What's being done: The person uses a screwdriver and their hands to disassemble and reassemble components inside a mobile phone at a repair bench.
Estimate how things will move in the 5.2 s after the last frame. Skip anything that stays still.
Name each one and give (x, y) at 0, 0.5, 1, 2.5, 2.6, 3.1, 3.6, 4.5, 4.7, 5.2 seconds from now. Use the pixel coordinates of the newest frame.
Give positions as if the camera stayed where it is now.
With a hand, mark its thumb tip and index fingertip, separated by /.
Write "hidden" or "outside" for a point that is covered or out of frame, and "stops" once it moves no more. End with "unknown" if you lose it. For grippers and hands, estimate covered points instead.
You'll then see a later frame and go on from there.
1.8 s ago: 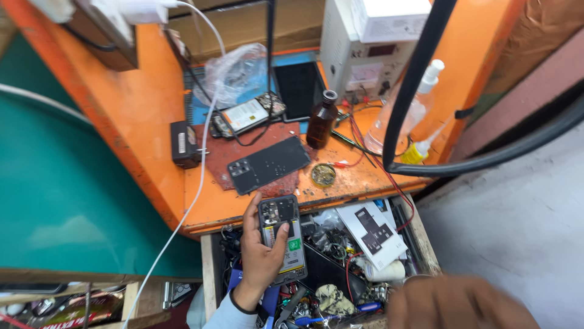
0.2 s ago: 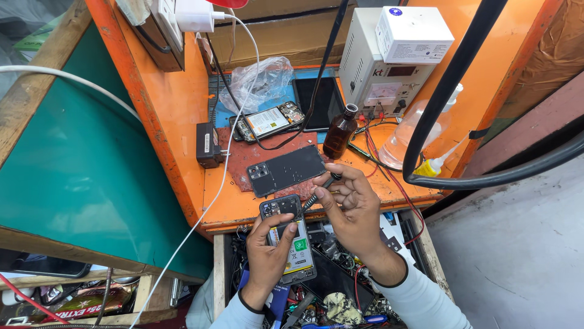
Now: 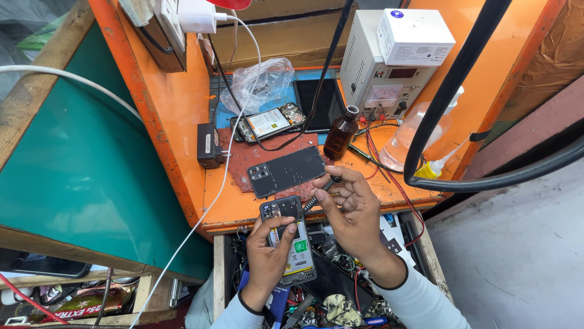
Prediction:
opened smartphone with green battery sticker: (288, 241) (287, 240) (285, 239) (295, 250) (297, 250) (297, 250) (298, 251) (299, 250) (295, 248) (291, 244)
precision screwdriver: (318, 195) (316, 198) (310, 204) (296, 222) (298, 218) (293, 218) (289, 223) (328, 171) (326, 183) (320, 191)
left hand: (295, 227)/(293, 220) (294, 226)/(290, 221) (297, 227)/(281, 210) (304, 238)/(278, 196) (304, 239)/(279, 196) (304, 238)/(280, 197) (302, 241)/(280, 198) (306, 235)/(296, 210) (301, 230)/(296, 212) (293, 227)/(293, 220)
right hand: (319, 195)/(328, 169) (317, 199)/(326, 176) (306, 209)/(312, 190) (295, 225)/(297, 217) (290, 227)/(299, 219) (294, 225)/(296, 215) (288, 226)/(290, 218) (330, 173)/(342, 157) (331, 182)/(343, 161) (325, 188)/(331, 161)

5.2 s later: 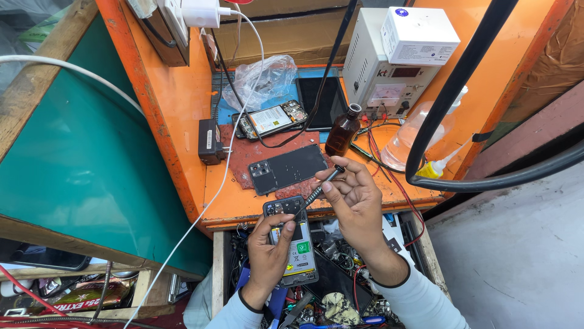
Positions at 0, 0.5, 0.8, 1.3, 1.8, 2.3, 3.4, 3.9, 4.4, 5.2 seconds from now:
precision screwdriver: (321, 188) (316, 196) (315, 197) (299, 215) (296, 213) hidden (292, 215) (285, 222) (329, 166) (323, 188)
left hand: (294, 224)/(293, 217) (294, 224)/(290, 219) (301, 229)/(271, 195) (299, 228)/(271, 193) (299, 229)/(272, 192) (298, 231)/(271, 192) (296, 230)/(272, 192) (295, 234)/(274, 192) (297, 226)/(274, 194) (294, 224)/(290, 208)
right hand: (326, 185)/(332, 159) (319, 197)/(328, 172) (316, 199)/(325, 176) (292, 216)/(300, 202) (290, 218)/(298, 206) (285, 231)/(283, 222) (292, 228)/(295, 214) (281, 234)/(285, 226) (332, 169)/(347, 158) (330, 180)/(339, 160)

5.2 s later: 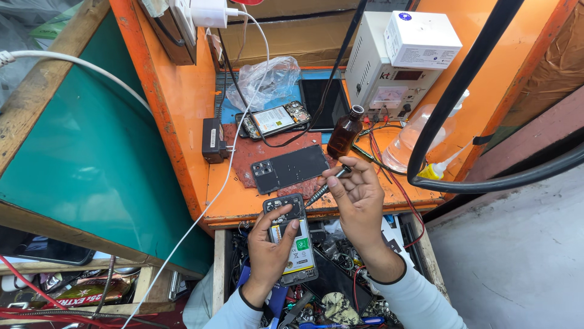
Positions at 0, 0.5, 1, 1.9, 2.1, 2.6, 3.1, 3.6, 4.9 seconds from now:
opened smartphone with green battery sticker: (291, 239) (291, 240) (287, 237) (294, 254) (281, 242) (247, 225) (245, 227) stops
precision screwdriver: (326, 187) (322, 192) (320, 193) (360, 188) (350, 195) (315, 205) (308, 204) (303, 206) (310, 195)
left hand: (297, 223)/(292, 207) (297, 224)/(294, 218) (291, 222)/(288, 218) (285, 241)/(303, 229) (258, 236)/(287, 210) (223, 226)/(241, 191) (220, 226)/(239, 192) stops
right hand: (333, 180)/(343, 161) (328, 183)/(335, 163) (319, 194)/(334, 173) (366, 189)/(394, 158) (360, 196)/(388, 164) (312, 211)/(328, 188) (303, 211)/(314, 188) (299, 213)/(307, 191) (311, 193)/(325, 169)

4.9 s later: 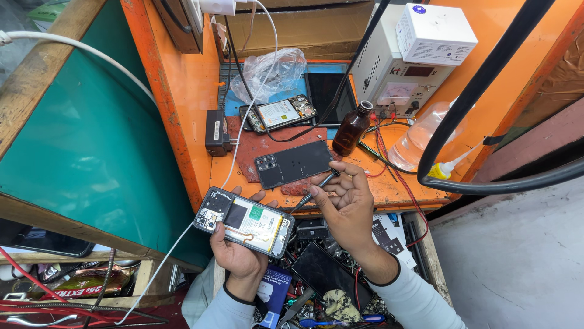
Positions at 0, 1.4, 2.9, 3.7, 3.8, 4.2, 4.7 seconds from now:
precision screwdriver: (314, 191) (312, 200) (304, 207) (304, 211) (311, 218) (314, 219) (314, 227)
right hand: (315, 189)/(330, 165) (310, 204)/(325, 182) (300, 213)/(310, 193) (299, 216)/(309, 203) (300, 217)/(303, 203) (298, 215)/(307, 206) (291, 220)/(301, 212)

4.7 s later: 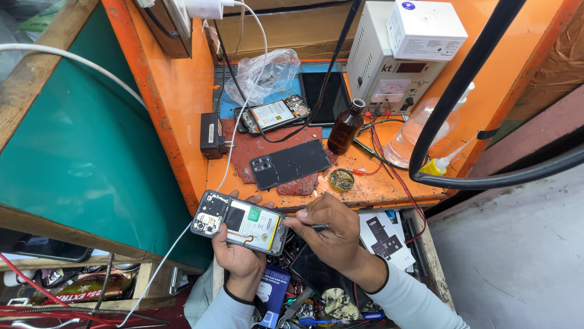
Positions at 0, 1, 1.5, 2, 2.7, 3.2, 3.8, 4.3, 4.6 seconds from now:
opened smartphone with green battery sticker: (240, 223) (248, 222) (265, 223) (279, 231) (275, 228) (274, 227) (277, 227) (259, 213) (257, 212)
precision screwdriver: (309, 227) (346, 158) (333, 162) (321, 182) (316, 188) (312, 198) (308, 194) (311, 205) (309, 202)
left hand: (223, 224)/(237, 192) (237, 224)/(245, 192) (256, 219)/(246, 201) (281, 221)/(278, 205) (285, 222)/(281, 215) (285, 222)/(282, 216) (286, 220)/(280, 208) (266, 215)/(233, 188) (265, 214)/(230, 189)
right hand: (287, 220)/(295, 212) (342, 163)/(363, 147) (330, 167)/(348, 149) (326, 179)/(339, 154) (320, 189)/(334, 161) (311, 201)/(332, 177) (310, 203)/(322, 176) (308, 211)/(320, 191) (305, 209)/(311, 187)

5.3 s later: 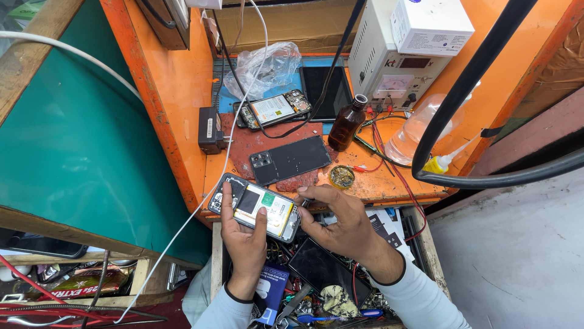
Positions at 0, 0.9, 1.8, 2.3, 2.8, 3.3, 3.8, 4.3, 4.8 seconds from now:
opened smartphone with green battery sticker: (255, 208) (253, 208) (254, 208) (254, 209) (257, 209) (261, 209) (272, 215) stops
precision screwdriver: (303, 200) (298, 203) (300, 205) (300, 199) (328, 159) (327, 165) (316, 180) (315, 181) (315, 187)
left hand: (263, 210)/(228, 184) (261, 209)/(226, 184) (261, 209)/(227, 184) (261, 210)/(229, 185) (262, 209)/(244, 189) (270, 209)/(261, 193) (281, 216)/(277, 203) (280, 216)/(279, 209) (280, 217)/(277, 210)
right hand: (299, 211)/(305, 189) (294, 220)/(297, 196) (303, 218)/(304, 203) (301, 216)/(302, 192) (328, 163)/(346, 148) (331, 166)/(351, 149) (321, 178)/(333, 152) (319, 181)/(332, 154) (316, 184)/(334, 160)

